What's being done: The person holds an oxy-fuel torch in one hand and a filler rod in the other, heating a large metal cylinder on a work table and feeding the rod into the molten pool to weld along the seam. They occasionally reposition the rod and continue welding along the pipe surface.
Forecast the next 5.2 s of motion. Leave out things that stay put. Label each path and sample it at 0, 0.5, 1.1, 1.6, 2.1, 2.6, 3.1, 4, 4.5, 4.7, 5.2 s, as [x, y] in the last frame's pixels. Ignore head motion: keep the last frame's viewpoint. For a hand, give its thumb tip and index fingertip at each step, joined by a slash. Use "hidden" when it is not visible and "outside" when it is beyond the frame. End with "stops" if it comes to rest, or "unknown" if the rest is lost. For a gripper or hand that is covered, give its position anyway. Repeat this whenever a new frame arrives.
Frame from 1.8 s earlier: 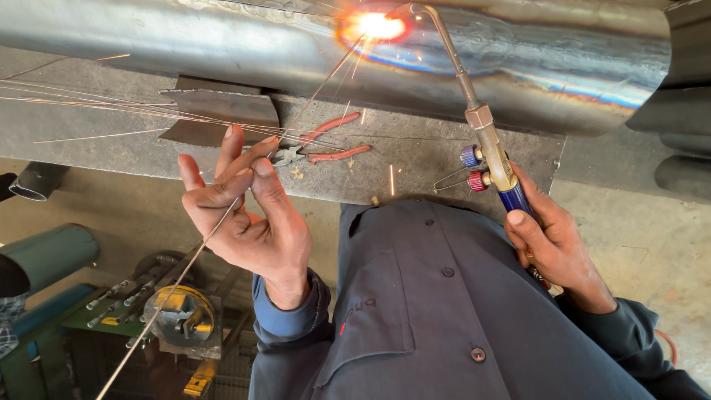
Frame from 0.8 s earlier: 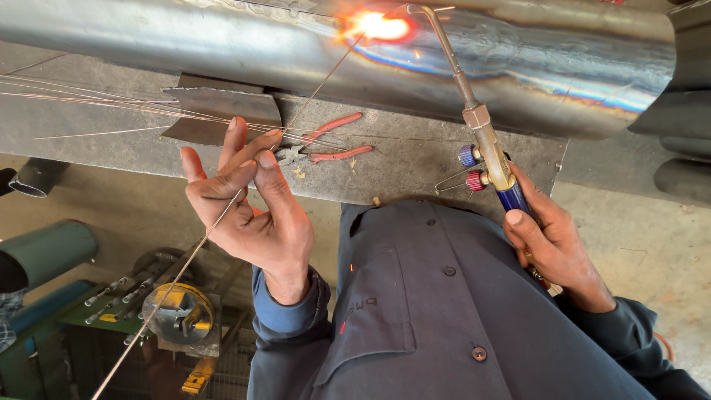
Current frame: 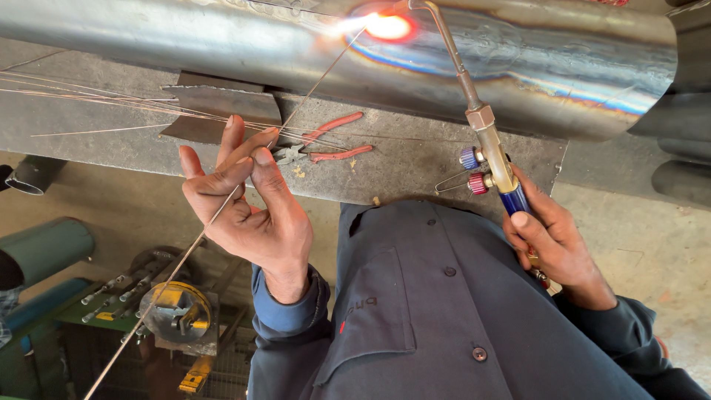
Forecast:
thin metal filler rod: [224, 204] [215, 213] [223, 218] [219, 213] [218, 210] [216, 207] [214, 207] [201, 215] stops
left hand: [260, 150]/[245, 166] [246, 168]/[229, 186] [258, 164]/[237, 182] [255, 157]/[238, 177] [255, 154]/[237, 174] [255, 150]/[236, 171] [250, 149]/[235, 168] [234, 161]/[222, 181] [234, 167]/[223, 192] [241, 162]/[227, 181] [240, 158]/[222, 178]

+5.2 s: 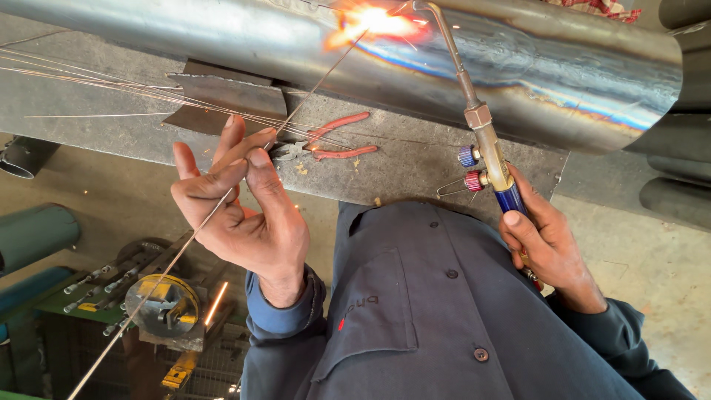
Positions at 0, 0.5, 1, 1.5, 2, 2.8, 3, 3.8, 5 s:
thin metal filler rod: [217, 207] [216, 204] [211, 204] [206, 204] [199, 208] [208, 216] [203, 214] [199, 208] [193, 205]

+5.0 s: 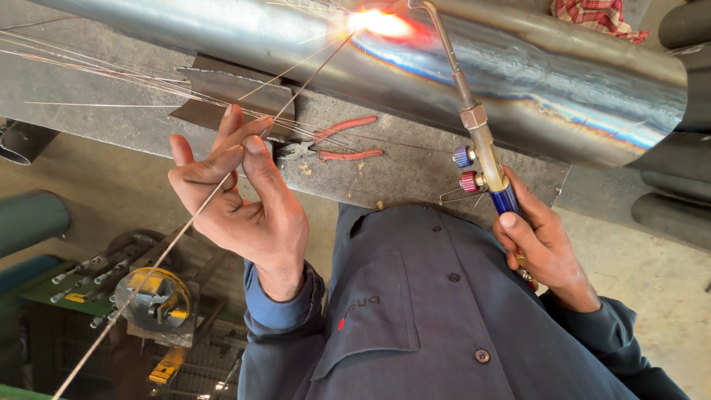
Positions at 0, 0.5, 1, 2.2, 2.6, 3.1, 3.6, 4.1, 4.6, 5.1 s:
oxy-fuel torch with blue handle: [488, 157] [488, 156] [493, 157] [485, 153] [483, 152] [482, 151] [486, 152] [498, 165] [490, 167] [457, 187]
thin metal filler rod: [208, 200] [197, 205] [201, 206] [203, 203] [200, 202] [199, 199] [198, 184] [221, 101] [204, 121] [175, 151]
left hand: [249, 140]/[239, 157] [237, 148]/[225, 166] [235, 153]/[223, 174] [241, 145]/[226, 158] [240, 142]/[229, 157] [238, 140]/[228, 158] [231, 138]/[218, 161] [190, 95]/[184, 84] [155, 119]/[195, 112] [150, 168]/[178, 176]
right hand: [504, 217]/[500, 167] [504, 216]/[501, 167] [506, 217]/[505, 167] [498, 214]/[499, 163] [499, 213]/[498, 162] [497, 211]/[495, 161] [505, 217]/[500, 167] [509, 228]/[506, 172] [496, 232]/[496, 179] [450, 256]/[461, 204]

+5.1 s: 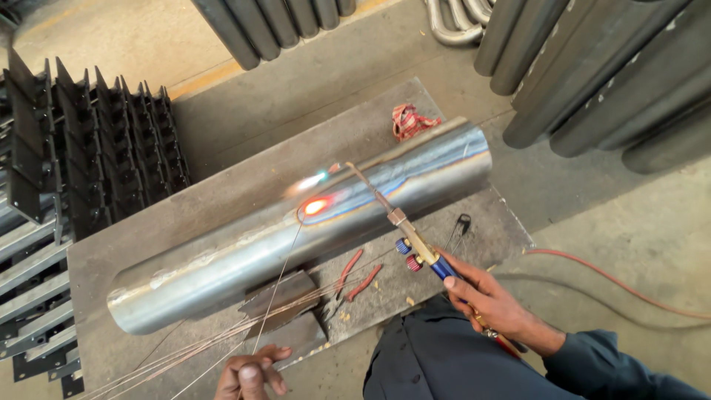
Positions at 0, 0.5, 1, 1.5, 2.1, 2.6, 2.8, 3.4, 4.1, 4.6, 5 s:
oxy-fuel torch with blue handle: [418, 243] [415, 267] [411, 251] [420, 239] [421, 237] [420, 237] [418, 236] [421, 235] [418, 236] stops
thin metal filler rod: [257, 344] [255, 396] [265, 383] [271, 355] [256, 349] [258, 350] [258, 348] [257, 348] [254, 349] stops
left hand: [247, 363]/[265, 363] [273, 384]/[272, 379] [291, 348]/[270, 332] [284, 312]/[275, 308] [266, 320]/[258, 337] [265, 320]/[258, 341] [264, 321]/[257, 343] [267, 316]/[259, 336] [264, 313]/[256, 333] stops
right hand: [449, 281]/[434, 251] [442, 318]/[431, 279] [443, 286]/[428, 257] [452, 266]/[437, 241] [453, 262]/[435, 237] [451, 261]/[432, 237] [449, 260]/[430, 237] stops

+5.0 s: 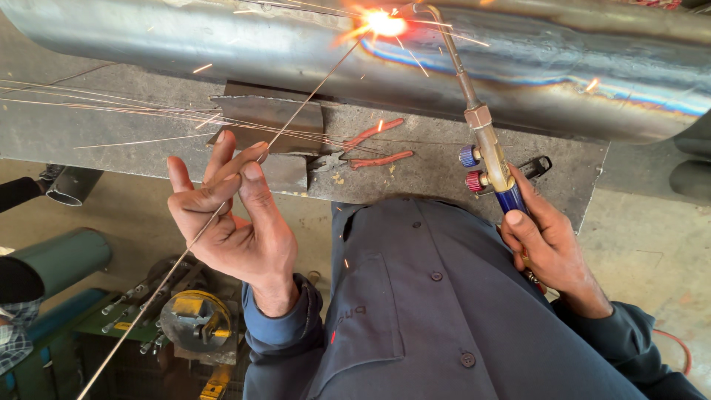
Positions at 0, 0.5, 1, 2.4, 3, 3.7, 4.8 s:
thin metal filler rod: [216, 213] [213, 214] [209, 213] [205, 215] [201, 214] [200, 210] [192, 212]
left hand: [251, 163]/[234, 183] [250, 161]/[236, 179] [245, 158]/[231, 177] [246, 160]/[234, 175] [243, 155]/[226, 172] [243, 151]/[228, 168] [234, 158]/[220, 174]

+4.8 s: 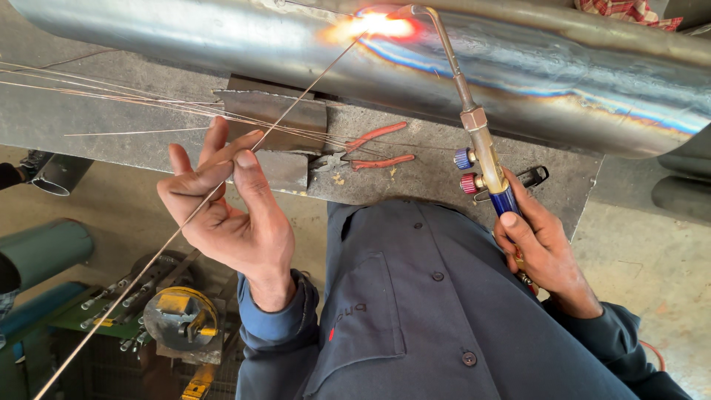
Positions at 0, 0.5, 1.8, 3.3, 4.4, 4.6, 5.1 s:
oxy-fuel torch with blue handle: [488, 159] [494, 160] [487, 156] [488, 157] [527, 149] [529, 148] [514, 145]
thin metal filler rod: [200, 207] [207, 204] [202, 201] [203, 202] [91, 286] [47, 328] [113, 304]
left hand: [245, 153]/[229, 169] [253, 146]/[237, 166] [246, 140]/[235, 158] [251, 138]/[237, 153] [147, 193]/[142, 207] [111, 215]/[107, 215] [170, 180]/[177, 172]
right hand: [505, 216]/[501, 169] [509, 217]/[506, 170] [504, 214]/[499, 167] [506, 214]/[500, 168] [529, 217]/[509, 168] [527, 221]/[510, 168] [512, 216]/[496, 194]

